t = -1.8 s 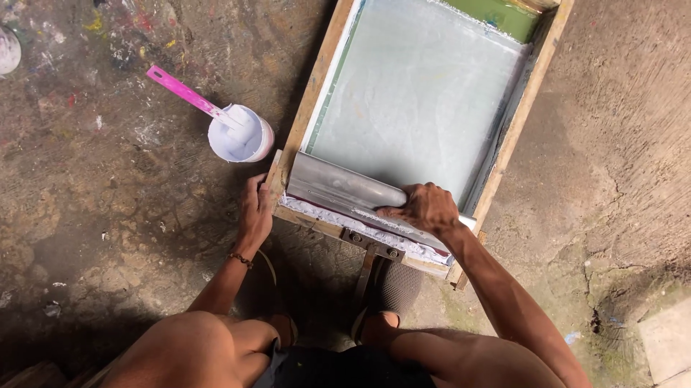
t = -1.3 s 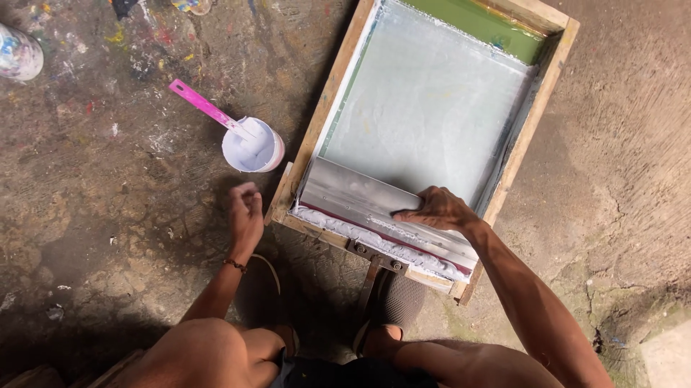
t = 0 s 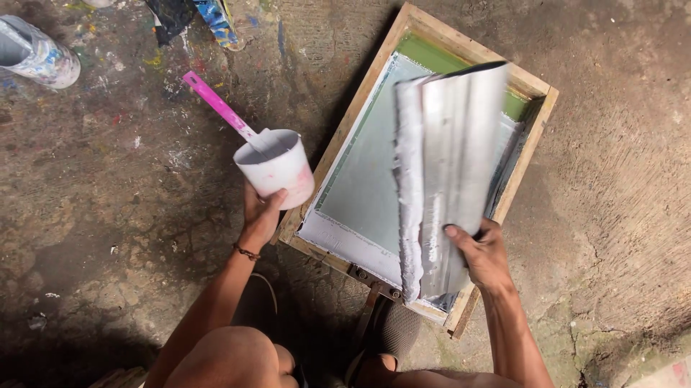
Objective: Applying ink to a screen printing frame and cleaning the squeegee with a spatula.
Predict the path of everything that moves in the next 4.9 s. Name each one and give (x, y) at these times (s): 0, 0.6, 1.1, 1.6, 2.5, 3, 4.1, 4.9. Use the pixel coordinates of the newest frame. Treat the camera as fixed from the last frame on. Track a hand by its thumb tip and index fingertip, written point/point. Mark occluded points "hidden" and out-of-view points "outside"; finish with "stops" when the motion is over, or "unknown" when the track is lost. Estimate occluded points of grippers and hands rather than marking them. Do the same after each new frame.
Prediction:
aluminum squeegee with red blade: (447, 181) (569, 222) (559, 212) (543, 226) (473, 221) (509, 243) (651, 215) (512, 131)
white ink cup with pink spatula: (275, 170) (350, 207) (367, 203) (368, 225) (328, 260) (310, 256) (353, 261) (351, 250)
left hand: (294, 188)/(270, 164) (359, 244)/(339, 179) (389, 240)/(360, 173) (391, 260)/(362, 181) (341, 290)/(324, 191) (332, 289)/(320, 205) (356, 287)/(353, 209) (356, 286)/(354, 212)
right hand: (444, 228)/(453, 232) (591, 249)/(651, 210) (538, 218)/(578, 227) (448, 210)/(498, 208) (505, 236)/(523, 240) (533, 262)/(559, 261) (639, 261)/(686, 186) (499, 216)/(511, 203)

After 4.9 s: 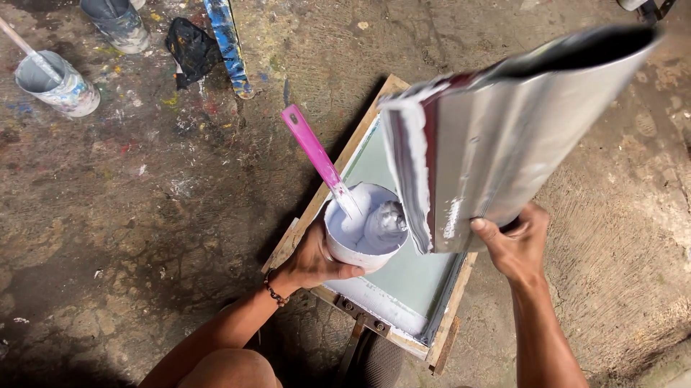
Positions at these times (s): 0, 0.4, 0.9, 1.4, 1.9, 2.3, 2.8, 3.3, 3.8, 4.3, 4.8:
aluminum squeegee with red blade: (480, 156) (467, 220) (539, 218) (572, 195) (552, 164) (445, 197) (443, 259) (551, 200) (557, 221) (491, 233) (425, 250)
white ink cup with pink spatula: (366, 226) (352, 218) (351, 215) (387, 262) (396, 273) (389, 260) (353, 230) (333, 208) (374, 234) (385, 230) (317, 188)
left hand: (361, 276)/(361, 214) (355, 265)/(351, 208) (347, 262)/(349, 204) (376, 306)/(380, 236) (386, 318)/(392, 249) (379, 308)/(386, 236) (353, 280)/(355, 223) (346, 248)/(345, 203) (368, 273)/(363, 212) (375, 276)/(373, 208) (323, 234)/(314, 171)
right hand: (476, 222)/(484, 212) (485, 262)/(497, 259) (519, 270)/(532, 274) (509, 208)/(513, 211) (486, 188)/(478, 192) (451, 221)/(438, 212) (464, 277)/(464, 281) (519, 255)/(518, 259) (527, 255)/(542, 252) (451, 255)/(466, 261) (445, 286)/(461, 298)

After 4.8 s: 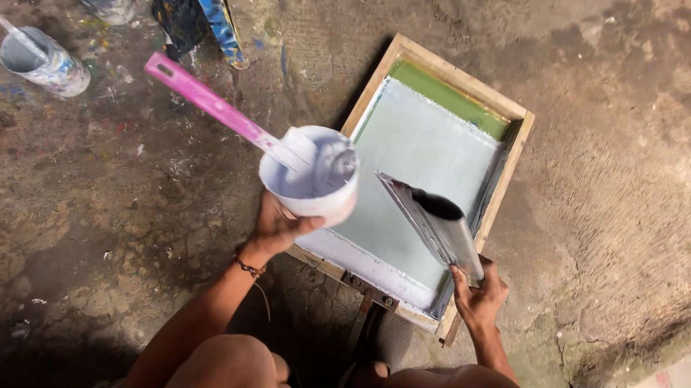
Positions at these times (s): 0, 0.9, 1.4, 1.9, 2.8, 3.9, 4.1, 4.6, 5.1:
aluminum squeegee with red blade: (434, 228) (394, 271) (369, 267) (366, 273) (368, 268) (377, 268) (374, 260) stops
white ink cup with pink spatula: (310, 176) (284, 184) (284, 169) stops
left hand: (319, 225)/(308, 155) (288, 212)/(253, 183) (315, 249)/(320, 230) (307, 251)/(317, 235) (306, 244)/(316, 232) (318, 244)/(316, 231) (319, 241)/(318, 225) (324, 235)/(331, 213) (325, 235)/(333, 212)
right hand: (455, 266)/(472, 277) (406, 281)/(412, 276) (418, 300)/(417, 288) (411, 311)/(420, 301) (413, 304)/(418, 294) (393, 289)/(405, 279) (394, 282)/(410, 279) (390, 273)/(407, 272) (393, 274)/(407, 271)

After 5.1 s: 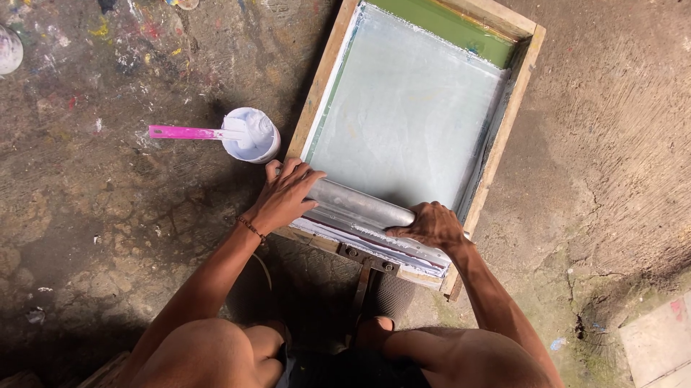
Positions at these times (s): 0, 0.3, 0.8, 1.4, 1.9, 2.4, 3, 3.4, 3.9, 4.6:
aluminum squeegee with red blade: (369, 219) (370, 218) (374, 218) (387, 214) (392, 205) (533, 140) (603, 241) (601, 251) (616, 271) (507, 227)
white ink cup with pink spatula: (250, 136) (250, 136) (250, 136) (250, 136) (240, 141) (248, 166) (343, 237) (352, 247) (367, 306) (326, 377)
left hand: (315, 203)/(320, 178) (315, 202)/(322, 176) (317, 202)/(325, 173) (242, 191)/(241, 188) (266, 159)/(220, 130) (267, 189)/(252, 140) (358, 272)/(329, 191) (375, 285)/(342, 201) (385, 347)/(352, 235) outside/(302, 272)
right hand: (394, 234)/(410, 228) (395, 233)/(412, 228) (396, 232)/(412, 229) (411, 229)/(430, 231) (416, 240)/(425, 242) (466, 227)/(479, 248) (593, 285)/(626, 250) (566, 274)/(604, 264) (497, 270)/(498, 246) (492, 251)/(516, 244)

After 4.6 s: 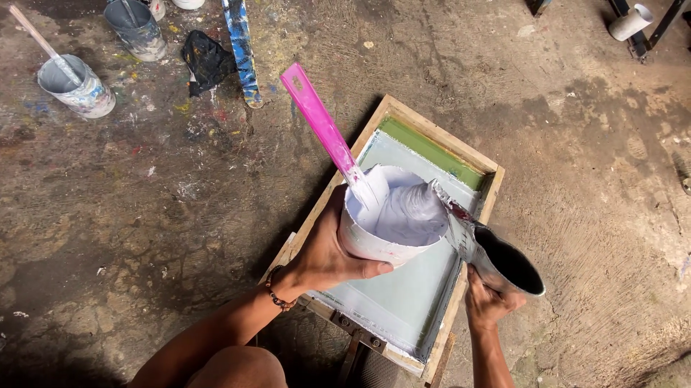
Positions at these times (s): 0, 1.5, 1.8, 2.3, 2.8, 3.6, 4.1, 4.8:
aluminum squeegee with red blade: (480, 246) (557, 195) (516, 176) (466, 232) (557, 231) (535, 192) (426, 253) (422, 205)
white ink cup with pink spatula: (393, 218) (383, 253) (382, 247) (353, 223) (365, 241) (399, 285) (343, 230) (330, 230)
left hand: (384, 270)/(373, 187) (368, 293)/(377, 228) (369, 290)/(378, 224) (346, 272)/(358, 203) (360, 283)/(368, 226) (374, 326)/(393, 250) (339, 278)/(348, 213) (319, 271)/(330, 220)
right hand: (472, 265)/(488, 258) (524, 239)/(523, 242) (490, 246)/(491, 240) (471, 281)/(478, 281) (482, 273)/(475, 274) (448, 249)/(440, 256) (445, 276)/(440, 275) (433, 259)/(444, 269)

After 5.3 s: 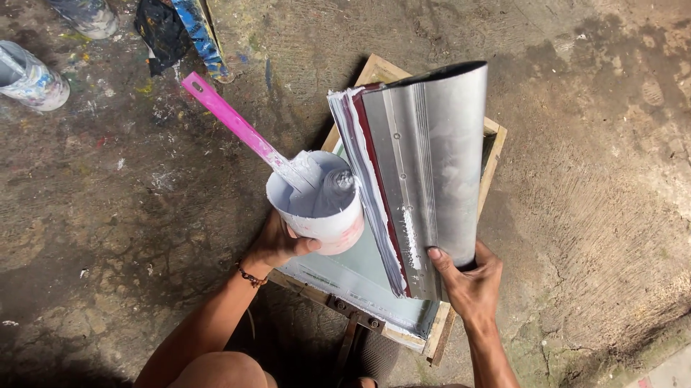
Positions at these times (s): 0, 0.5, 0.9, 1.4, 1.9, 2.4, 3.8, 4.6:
aluminum squeegee with red blade: (416, 183) (412, 182) (440, 200) (430, 229) (369, 283) (353, 292) (366, 293) (360, 290)
white ink cup with pink spatula: (316, 203) (320, 199) (356, 232) (319, 216) (246, 191) stops
wooden screen printing frame: (383, 203) (383, 203) (383, 203) (383, 203) (383, 203) (383, 203) (400, 174) (395, 178)
left hand: (314, 247)/(318, 186) (325, 243)/(323, 189) (343, 273)/(351, 205) (321, 257)/(323, 191) (258, 209)/(229, 189) (256, 255)/(246, 245) (297, 273)/(302, 261) (301, 279)/(298, 263)
right hand: (430, 256)/(442, 249) (426, 258)/(441, 247) (444, 247)/(461, 259) (458, 257)/(474, 259) (387, 296)/(403, 298) (389, 311)/(395, 306) (415, 321)/(420, 309) (408, 312)/(421, 312)

